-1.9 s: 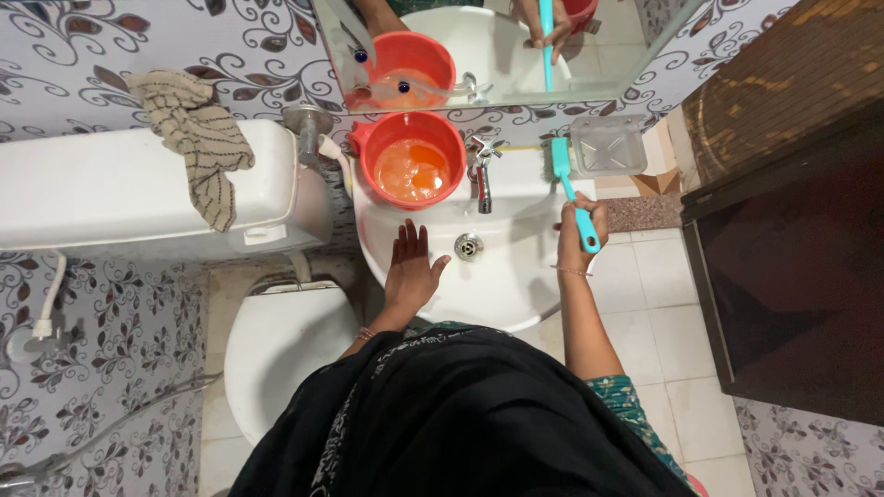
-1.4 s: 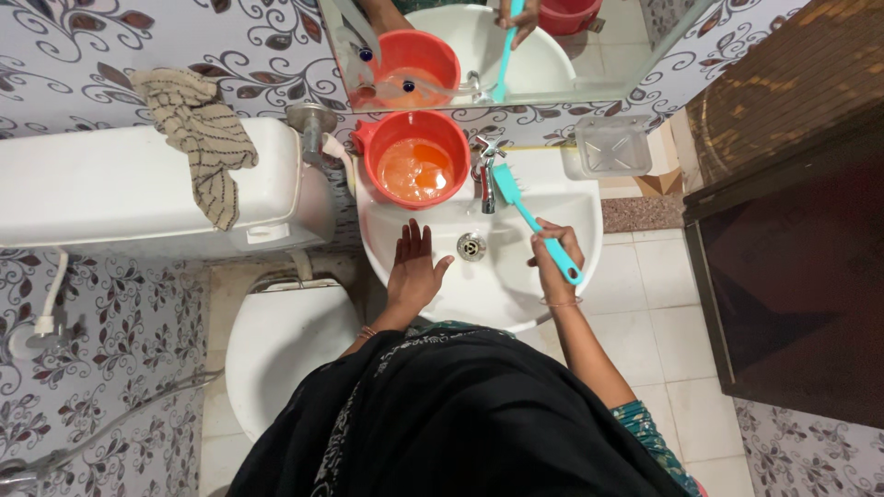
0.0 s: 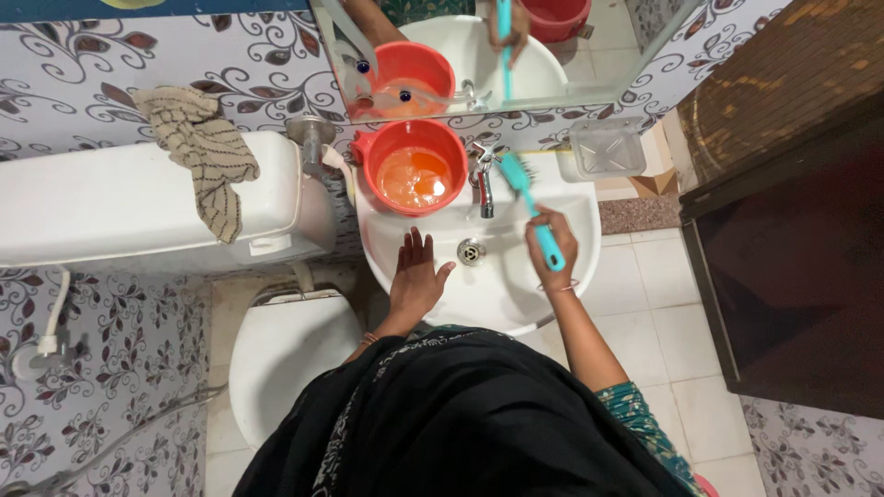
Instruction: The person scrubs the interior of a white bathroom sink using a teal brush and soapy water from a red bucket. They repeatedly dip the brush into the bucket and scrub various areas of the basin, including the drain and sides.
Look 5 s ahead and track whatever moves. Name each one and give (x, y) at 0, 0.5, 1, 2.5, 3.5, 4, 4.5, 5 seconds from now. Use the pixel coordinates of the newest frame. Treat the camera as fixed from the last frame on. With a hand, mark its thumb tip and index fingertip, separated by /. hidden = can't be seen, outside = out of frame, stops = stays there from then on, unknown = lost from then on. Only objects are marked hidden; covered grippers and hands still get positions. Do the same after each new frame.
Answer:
teal scrub brush: (533, 211) (580, 200) (534, 239) (542, 266) (480, 261) (495, 295) stops
right hand: (538, 223)/(544, 220) (561, 216)/(566, 216) (541, 251)/(547, 250) (531, 278)/(536, 272) (482, 265)/(485, 260) (504, 291)/(507, 290) stops

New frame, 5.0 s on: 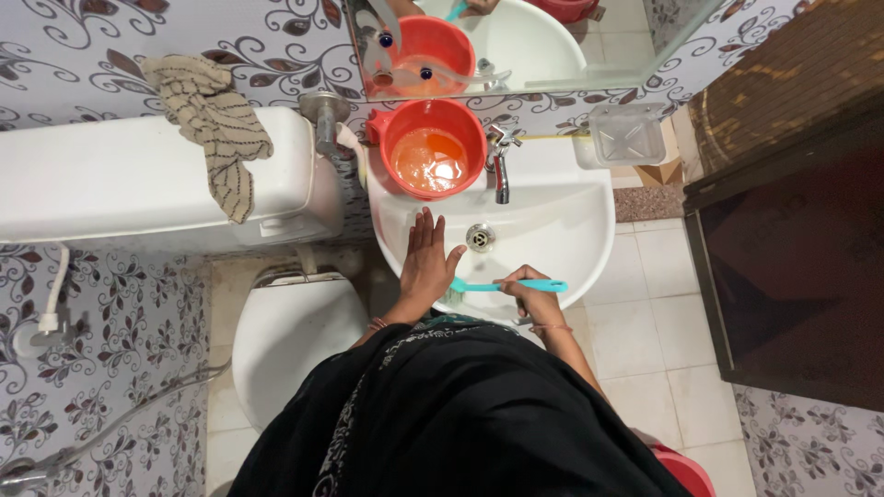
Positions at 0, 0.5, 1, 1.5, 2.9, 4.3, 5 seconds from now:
teal scrub brush: (504, 287) (509, 272) (565, 220) (518, 222) (504, 233) (516, 241) (476, 243)
right hand: (512, 285)/(515, 284) (514, 273)/(516, 266) (564, 229)/(565, 222) (511, 227)/(516, 223) (516, 223)/(508, 228) (521, 227)/(522, 234) (499, 233)/(498, 240)

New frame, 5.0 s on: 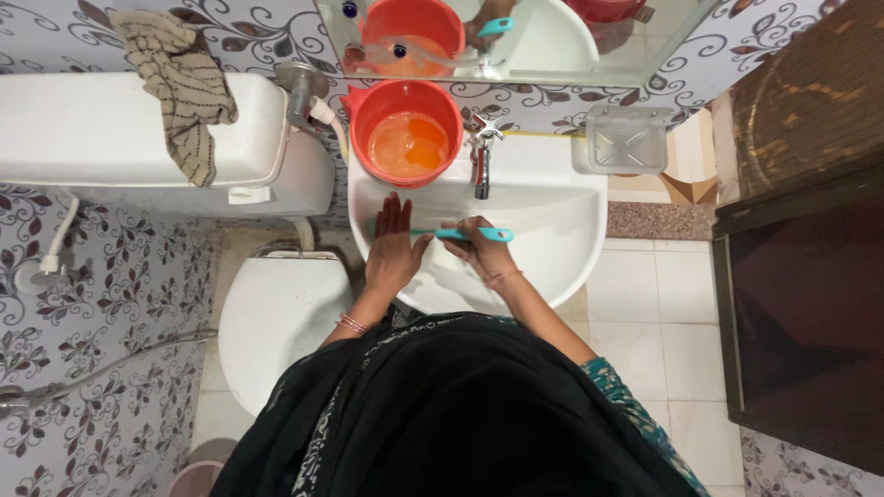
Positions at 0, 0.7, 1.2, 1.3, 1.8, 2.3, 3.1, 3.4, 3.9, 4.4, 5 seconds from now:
teal scrub brush: (443, 233) (446, 233) (488, 226) (445, 233) (490, 225) (563, 220) (486, 259) (541, 249) (500, 264) (463, 247) (476, 247)
right hand: (468, 226)/(466, 233) (474, 221)/(469, 225) (500, 212)/(498, 215) (474, 222)/(470, 227) (502, 206)/(501, 210) (560, 204)/(559, 215) (500, 235)/(497, 241) (536, 231)/(542, 239) (506, 245)/(511, 252) (476, 234)/(476, 237) (489, 230)/(489, 233)

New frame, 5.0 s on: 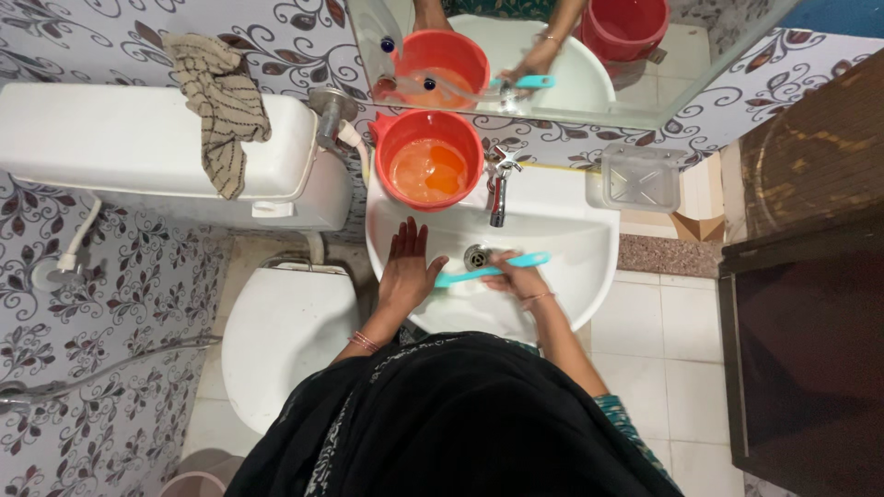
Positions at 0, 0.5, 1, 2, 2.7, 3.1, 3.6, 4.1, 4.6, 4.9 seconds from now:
teal scrub brush: (486, 272) (563, 241) (503, 247) (560, 246) (504, 253) (514, 262) (435, 254) (443, 277) (494, 291) (511, 294)
right hand: (500, 256)/(500, 258) (557, 231)/(563, 238) (503, 239)/(510, 241) (557, 235)/(564, 244) (509, 232)/(513, 241) (544, 248)/(552, 250) (462, 277)/(460, 264) (463, 295)/(462, 287) (512, 308)/(507, 300) (528, 312)/(523, 304)

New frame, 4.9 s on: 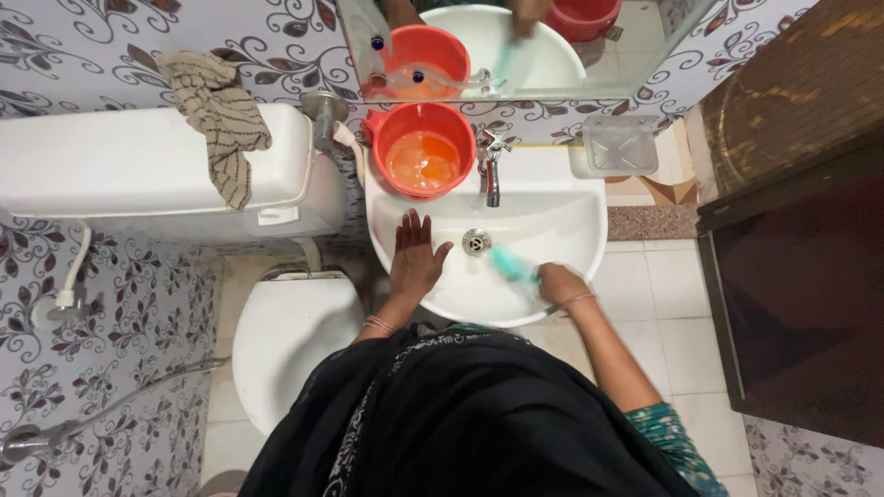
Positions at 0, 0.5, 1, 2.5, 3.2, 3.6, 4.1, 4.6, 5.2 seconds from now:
teal scrub brush: (521, 273) (476, 289) (451, 286) (511, 296) (488, 257) (495, 254) (481, 266) (466, 268) (455, 265)
left hand: (451, 244)/(424, 217) (451, 245)/(425, 218) (452, 245)/(426, 219) (451, 245)/(424, 219) (442, 239)/(422, 215) (432, 233)/(415, 212) (434, 234)/(417, 213) stops
right hand: (540, 288)/(533, 281) (506, 300)/(503, 293) (484, 306)/(480, 299) (529, 298)/(528, 298) (504, 266)/(499, 261) (508, 269)/(501, 262) (492, 288)/(484, 275) (485, 291)/(478, 278) (484, 293)/(475, 282)

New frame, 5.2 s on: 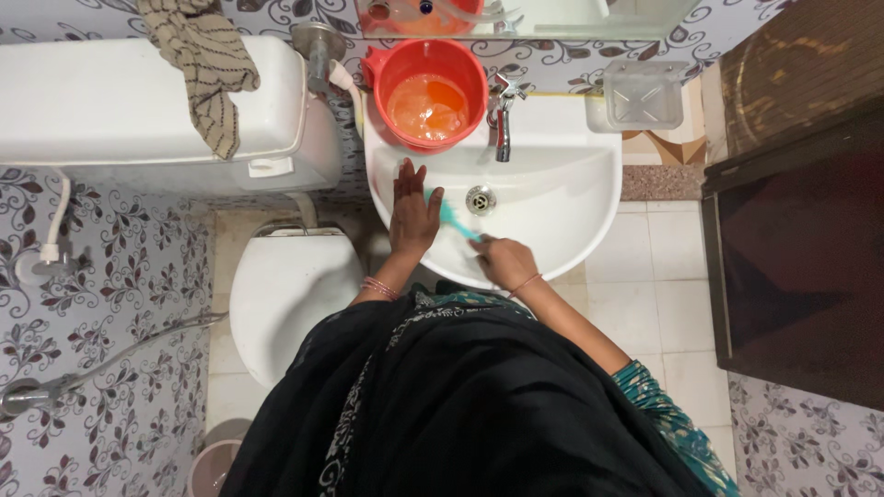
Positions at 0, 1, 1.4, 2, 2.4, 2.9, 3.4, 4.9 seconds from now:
teal scrub brush: (457, 224) (573, 202) (430, 200) (446, 238) (589, 213) (535, 250) (505, 222) (493, 198)
right hand: (486, 254)/(477, 241) (582, 240)/(573, 223) (459, 237)/(452, 215) (481, 269)/(471, 248) (608, 247)/(593, 232) (540, 259)/(536, 247) (501, 232)/(517, 227) (496, 215)/(492, 216)

